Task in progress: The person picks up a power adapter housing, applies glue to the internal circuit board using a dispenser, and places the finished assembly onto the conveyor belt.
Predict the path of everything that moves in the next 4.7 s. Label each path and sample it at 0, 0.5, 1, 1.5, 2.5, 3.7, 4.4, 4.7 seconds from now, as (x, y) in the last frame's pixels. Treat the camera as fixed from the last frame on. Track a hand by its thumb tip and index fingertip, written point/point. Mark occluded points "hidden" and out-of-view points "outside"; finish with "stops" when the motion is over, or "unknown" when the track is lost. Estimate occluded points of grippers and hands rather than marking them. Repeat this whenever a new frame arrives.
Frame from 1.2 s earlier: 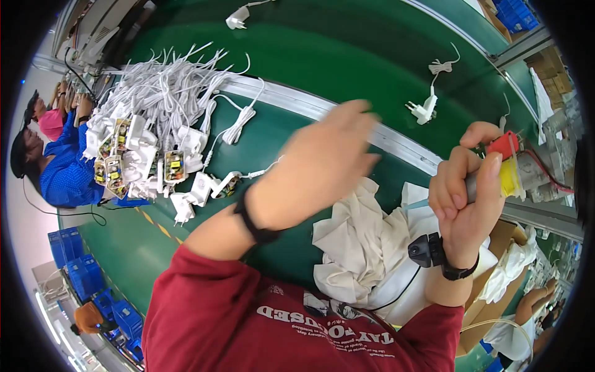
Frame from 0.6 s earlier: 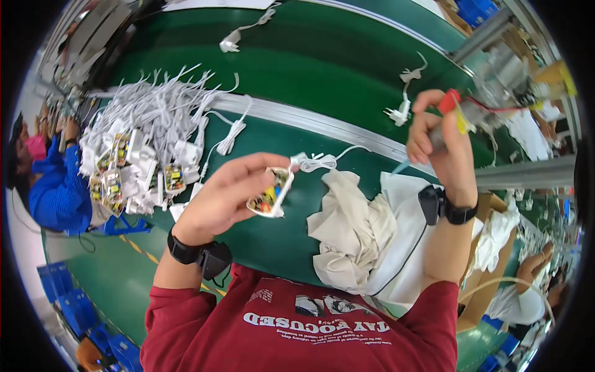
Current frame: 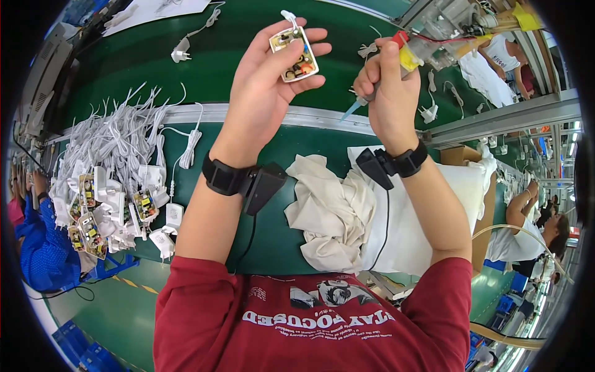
glue dispenser with red switch and blue nozzle: (409, 58) (411, 73) (419, 79) (417, 79) (411, 82) (411, 84) (415, 82) (429, 78)
open white power adapter with cord: (294, 54) (337, 143) (339, 145) (337, 141) (326, 121) (346, 72) (361, 61) (361, 61)
open white power adapter with cord: (181, 51) (181, 51) (181, 51) (181, 51) (181, 51) (181, 51) (292, 66) (334, 129)
left hand: (292, 45)/(302, 30) (338, 148)/(343, 130) (344, 164)/(353, 141) (343, 162)/(352, 141) (334, 144)/(342, 127) (350, 100)/(351, 82) (289, 58)/(279, 64) (334, 147)/(333, 140)
right hand: (391, 42)/(373, 43) (387, 59)/(374, 56) (394, 62)/(380, 65) (395, 62)/(379, 61) (395, 68)/(378, 77) (393, 70)/(364, 74) (389, 70)/(376, 75) (402, 64)/(391, 67)

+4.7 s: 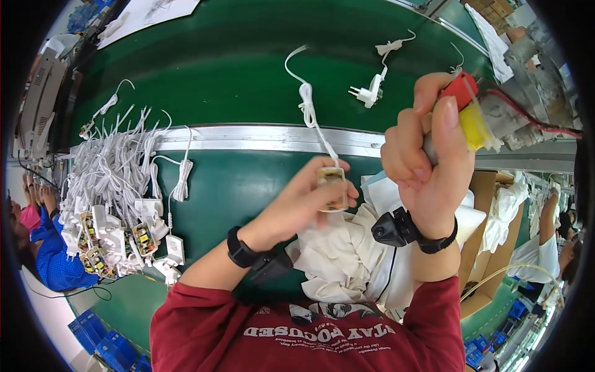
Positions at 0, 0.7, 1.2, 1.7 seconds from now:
glue dispenser with red switch and blue nozzle: (477, 126) (455, 135) (455, 151) (451, 150)
open white power adapter with cord: (332, 189) (337, 194) (317, 176) (313, 175)
left hand: (342, 182)/(343, 168) (349, 215)/(362, 182) (337, 189)/(347, 165) (335, 186)/(348, 163)
right hand: (439, 98)/(419, 98) (432, 102)/(404, 114) (439, 112)/(401, 121) (422, 132)/(390, 128)

